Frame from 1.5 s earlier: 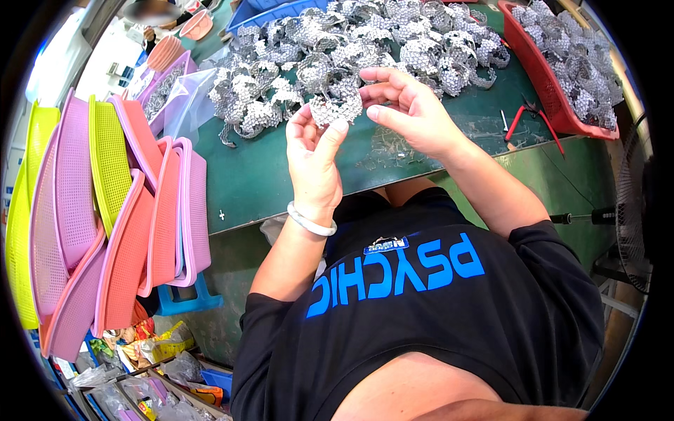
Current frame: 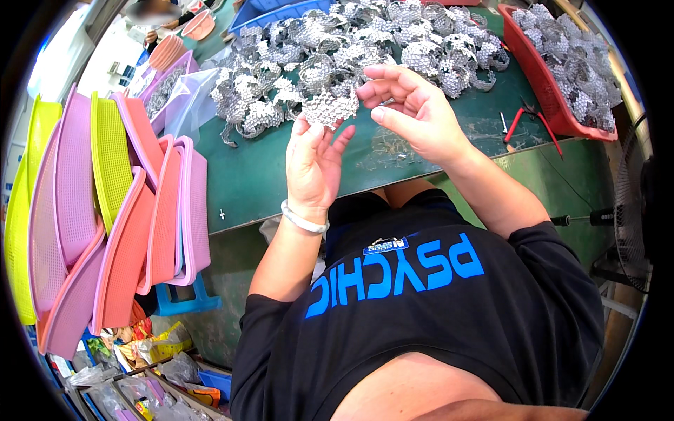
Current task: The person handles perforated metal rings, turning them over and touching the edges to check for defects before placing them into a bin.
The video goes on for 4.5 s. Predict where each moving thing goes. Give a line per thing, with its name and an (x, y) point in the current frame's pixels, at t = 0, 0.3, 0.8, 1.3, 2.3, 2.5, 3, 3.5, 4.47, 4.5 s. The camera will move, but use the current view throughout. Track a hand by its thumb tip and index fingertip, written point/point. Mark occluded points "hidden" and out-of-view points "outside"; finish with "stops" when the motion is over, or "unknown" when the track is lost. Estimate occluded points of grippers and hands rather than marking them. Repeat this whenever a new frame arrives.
perforated metal ring: (331, 108) (330, 109) (322, 109) (314, 117) (336, 100) (340, 111) (342, 115) (338, 111) (326, 119) (326, 120)
left hand: (315, 124)/(320, 106) (309, 122)/(322, 106) (293, 121)/(319, 120) (286, 128)/(328, 106) (328, 129)/(341, 100) (350, 135)/(343, 104) (337, 128)/(335, 99) (312, 121)/(338, 104) (297, 128)/(345, 111) (297, 128)/(344, 111)
right hand: (377, 111)/(365, 72) (378, 112)/(365, 74) (374, 127)/(357, 92) (359, 158)/(335, 131) (357, 125)/(352, 74) (355, 130)/(344, 75) (360, 136)/(351, 75) (358, 131)/(353, 79) (354, 132)/(351, 84) (354, 132)/(351, 84)

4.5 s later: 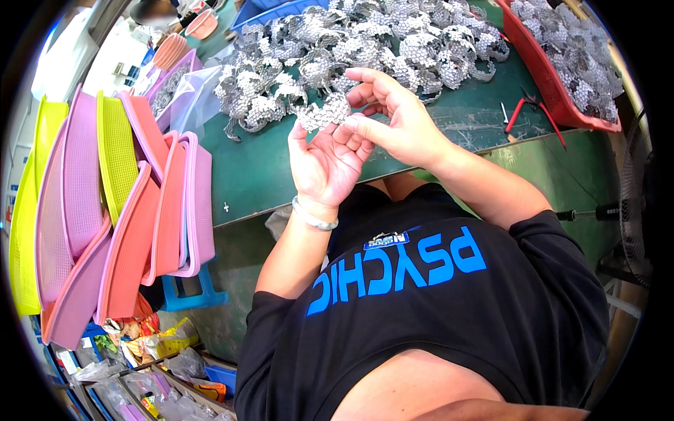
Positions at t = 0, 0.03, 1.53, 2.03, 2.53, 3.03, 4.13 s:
perforated metal ring: (324, 112) (324, 112) (318, 115) (309, 125) (280, 151) (292, 234) hidden
left hand: (296, 121)/(343, 103) (296, 121)/(342, 103) (302, 129)/(325, 108) (279, 138)/(323, 113) (245, 166)/(294, 140) (298, 237)/(280, 230) (341, 197)/(339, 173)
right hand: (351, 122)/(348, 76) (351, 123)/(347, 76) (350, 149)/(340, 132) (338, 190)/(322, 183) (358, 175)/(341, 168) (391, 139)/(376, 127) (340, 37)/(331, 28)

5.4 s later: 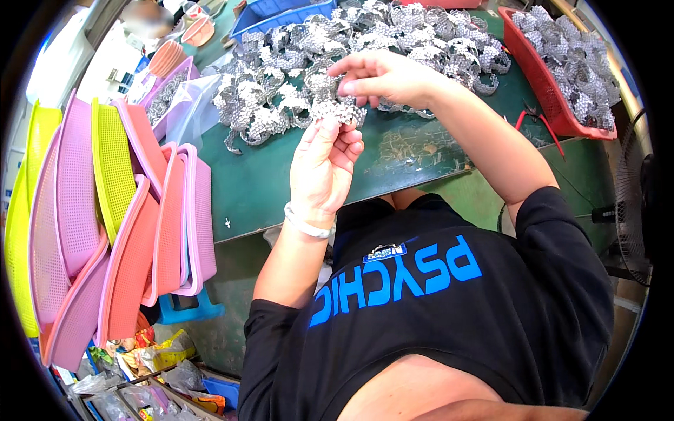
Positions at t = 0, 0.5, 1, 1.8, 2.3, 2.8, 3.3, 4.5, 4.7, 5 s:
perforated metal ring: (338, 109) (335, 108) (329, 111) (333, 117) (334, 129) (343, 124) (349, 124) (342, 127) stops
left hand: (324, 120)/(336, 117) (326, 123)/(337, 118) (344, 127)/(347, 123) (354, 136)/(356, 132) (361, 138)/(358, 123) (369, 150)/(365, 128) (338, 140)/(348, 121) (364, 144)/(313, 113) stops
right hand: (346, 92)/(329, 80) (382, 108)/(363, 89) (370, 119)/(356, 92) (347, 133)/(351, 83) (357, 130)/(351, 84) (370, 115)/(357, 86) (379, 115)/(358, 88) (353, 144)/(351, 94) (354, 145)/(353, 94) (359, 142)/(350, 95)

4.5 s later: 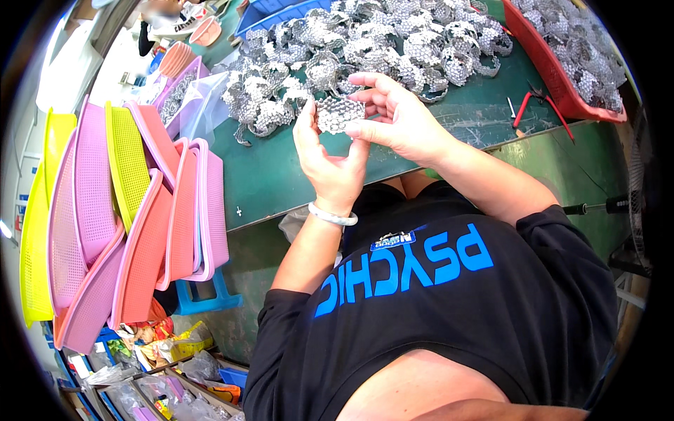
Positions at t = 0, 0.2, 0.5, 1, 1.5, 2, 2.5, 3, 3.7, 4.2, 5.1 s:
perforated metal ring: (340, 114) (341, 115) (343, 117) (341, 116) (351, 115) (354, 101) (352, 102) (347, 103) (347, 105) (347, 102) (358, 100)
left hand: (363, 130)/(312, 102) (365, 131)/(311, 101) (365, 134)/(312, 102) (364, 136)/(308, 102) (352, 143)/(321, 71) (356, 131)/(312, 73) (349, 128)/(310, 74) (347, 123)/(307, 77) (356, 119)/(305, 78) (363, 119)/(305, 79) (345, 116)/(306, 83)
right hand: (351, 129)/(348, 81) (350, 130)/(350, 82) (354, 127)/(346, 83) (360, 123)/(344, 84) (364, 132)/(351, 78) (368, 113)/(358, 69) (363, 107)/(355, 74) (363, 107)/(360, 69) (367, 111)/(366, 68) (370, 111)/(372, 64) (389, 88)/(372, 65)

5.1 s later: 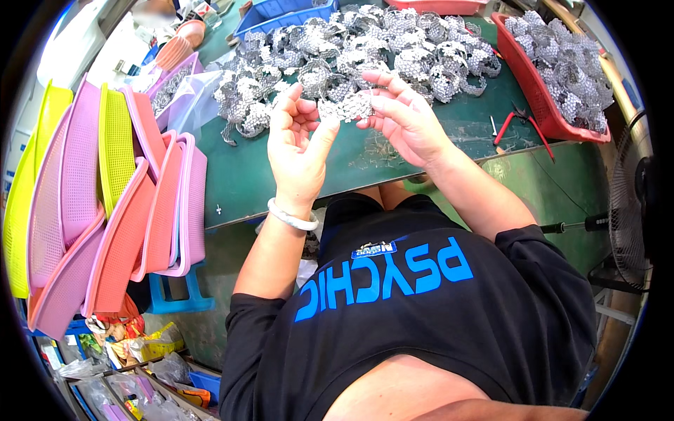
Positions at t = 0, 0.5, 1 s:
left hand: (333, 121)/(299, 87) (347, 122)/(310, 89) (351, 125)/(304, 88)
right hand: (377, 98)/(363, 75) (373, 97)/(357, 84) (367, 102)/(356, 87)

